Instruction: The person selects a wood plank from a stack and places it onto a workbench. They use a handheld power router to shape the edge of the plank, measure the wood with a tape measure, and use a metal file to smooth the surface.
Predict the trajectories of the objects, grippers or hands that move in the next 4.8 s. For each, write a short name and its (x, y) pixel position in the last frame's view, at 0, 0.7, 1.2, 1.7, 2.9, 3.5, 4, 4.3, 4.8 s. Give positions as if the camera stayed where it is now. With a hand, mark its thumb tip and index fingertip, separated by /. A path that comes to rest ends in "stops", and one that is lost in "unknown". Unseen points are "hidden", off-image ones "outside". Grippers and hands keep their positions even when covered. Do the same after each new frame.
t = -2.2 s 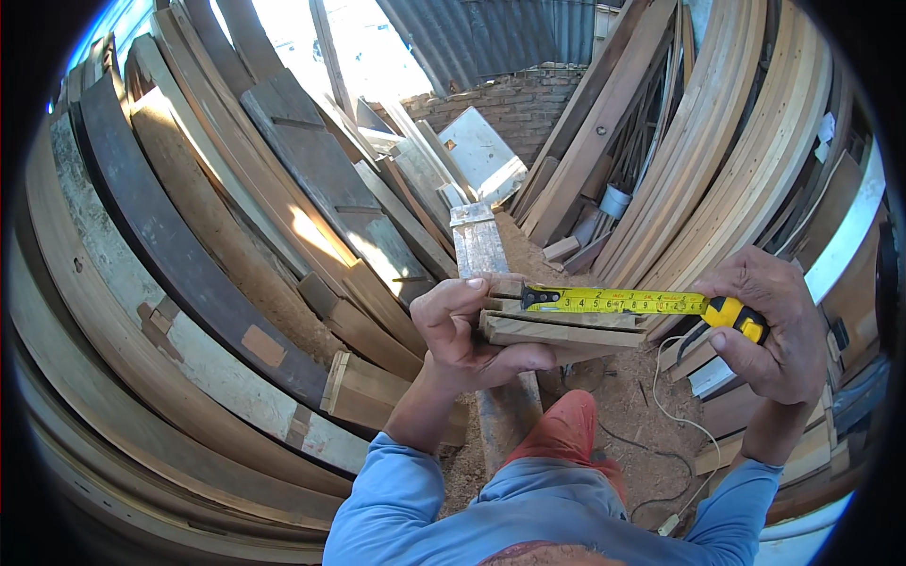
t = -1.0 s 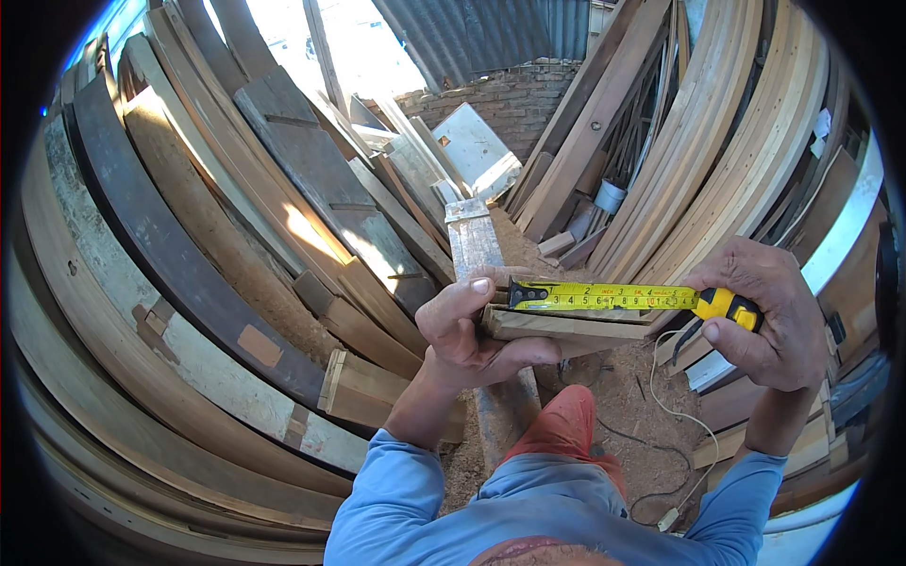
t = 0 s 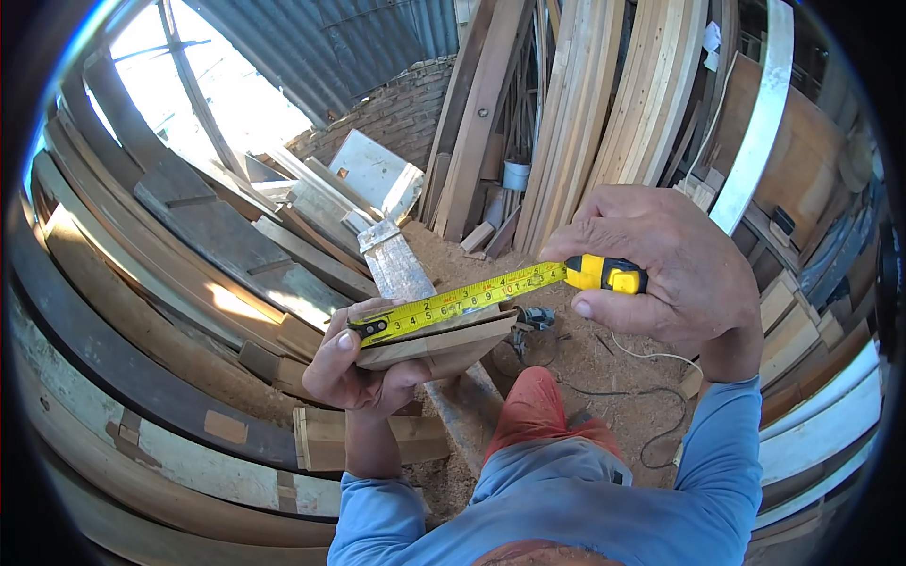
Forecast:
left hand: (433, 380)/(337, 336) (440, 380)/(344, 336) (437, 378)/(340, 337) (436, 380)/(338, 339) (433, 376)/(336, 336) (427, 378)/(330, 343) (417, 374)/(315, 339) (417, 375)/(313, 339) (412, 373)/(304, 336)

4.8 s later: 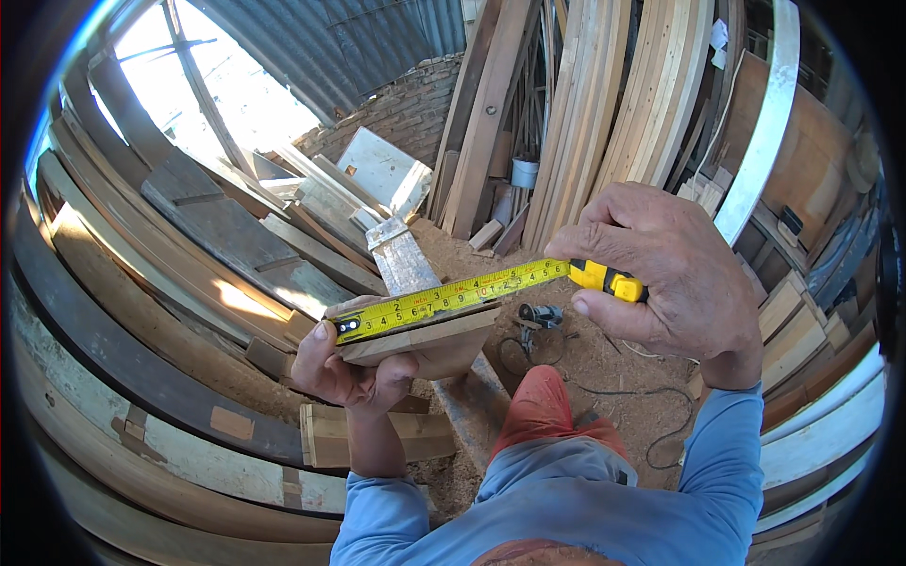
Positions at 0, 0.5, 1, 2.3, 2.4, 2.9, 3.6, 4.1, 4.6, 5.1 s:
grooved light wood plank: (425, 342) (422, 344) (392, 322) (393, 293) (401, 278) (380, 270) (444, 375) (469, 395) (463, 392) (462, 381)
yellow and black tape measure: (607, 280) (602, 280) (609, 260) (522, 404) (522, 403) (523, 403) (519, 412) (526, 392) (491, 384) (486, 395)
left hand: (415, 372)/(307, 334) (415, 378)/(308, 329) (358, 340)/(297, 277) (341, 286)/(346, 239) (383, 292)/(371, 257) (420, 329)/(396, 316) (415, 343)/(433, 341) (448, 365)/(443, 364) (428, 389)/(409, 386) (493, 392)/(489, 375)
right hand: (592, 302)/(565, 247) (587, 304)/(563, 247) (598, 277)/(585, 240) (514, 413)/(517, 395) (515, 411)/(517, 394) (519, 407)/(521, 392) (516, 420)/(513, 393) (515, 401)/(524, 373) (482, 395)/(488, 360) (506, 382)/(505, 369)

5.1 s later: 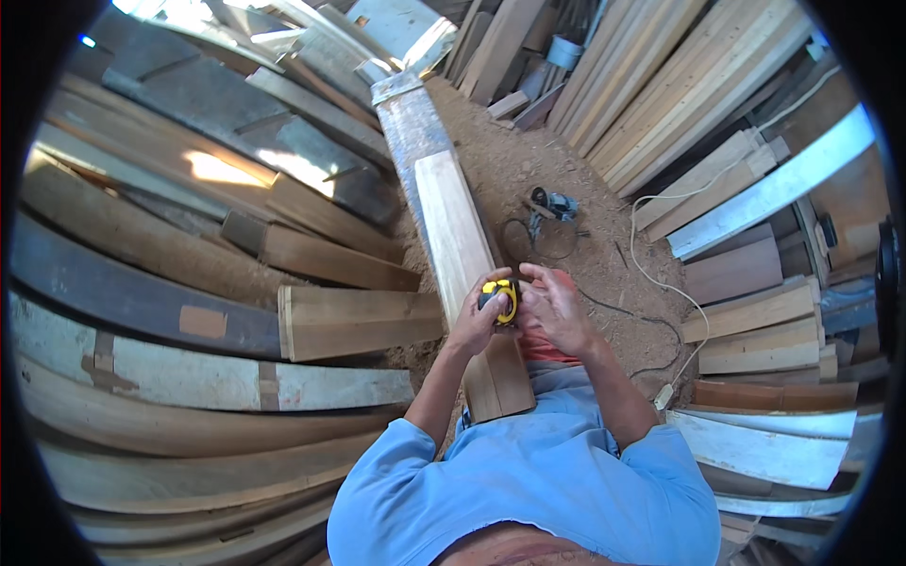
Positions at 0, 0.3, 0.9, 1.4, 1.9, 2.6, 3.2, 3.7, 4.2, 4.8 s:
grooved light wood plank: (467, 269) (467, 269) (467, 269) (467, 269) (467, 269) (467, 269) (467, 269) (467, 269) (460, 252) (469, 256)
yellow and black tape measure: (497, 300) (555, 313) (639, 449) hidden hidden hidden hidden hidden hidden (618, 365)
metal try square with black handle: hidden hidden hidden hidden hidden hidden hidden (596, 463) (629, 302) (514, 263)
left hand: (507, 300)/(503, 275) (564, 335)/(557, 285) (523, 294)/(511, 257) (508, 294)/(495, 257) (502, 291)/(493, 264) (486, 288)/(460, 255) (461, 267)/(441, 236) (461, 261)/(428, 237) (462, 244)/(424, 215) (518, 258)/(533, 249)
right hand: (527, 294)/(525, 274) (601, 334)/(593, 325) (636, 438)/(634, 429) (600, 469)/(598, 464) (588, 487)/(585, 485) (593, 455)/(587, 454) (585, 457)/(575, 458) (637, 432)/(629, 434) (628, 293)/(619, 301) (549, 308)/(561, 277)

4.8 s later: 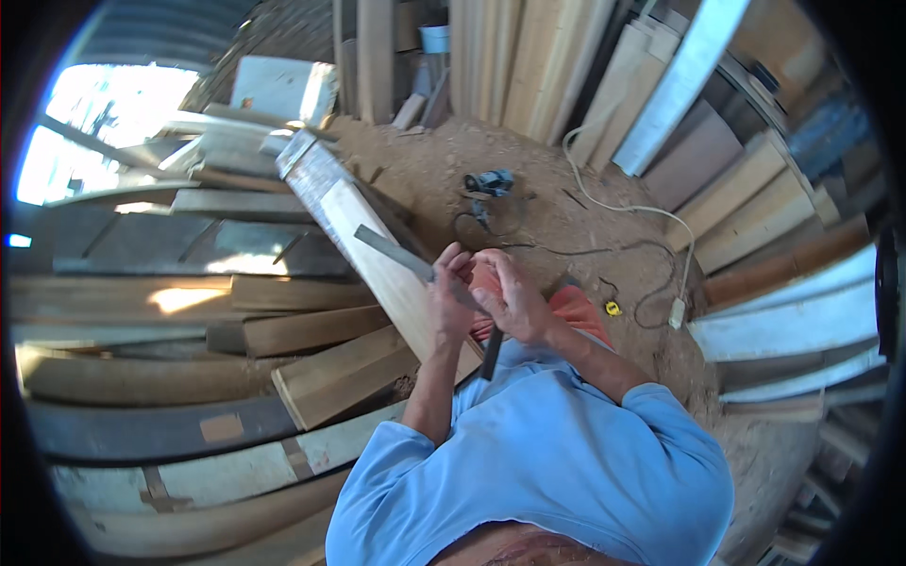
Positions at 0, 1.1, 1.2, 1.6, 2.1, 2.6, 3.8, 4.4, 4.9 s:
grooved light wood plank: (396, 283) (372, 281) (388, 297) (421, 342) (424, 353) (425, 348) (416, 339) stops
metal try square with black handle: (432, 273) (502, 256) (499, 276) (502, 311) (489, 322) (492, 321) (489, 314) stops
left hand: (439, 264)/(454, 248) (357, 296)/(376, 288) (370, 321)/(392, 307) (407, 358)/(419, 347) (408, 362)/(420, 353) (409, 359)/(421, 350) (402, 356)/(410, 345) stops
right hand: (473, 302)/(474, 269) (546, 266)/(528, 239) (544, 282)/(529, 258) (536, 313)/(526, 297) (518, 319)/(507, 308) (520, 317)/(512, 307) (518, 311)/(509, 302) stops

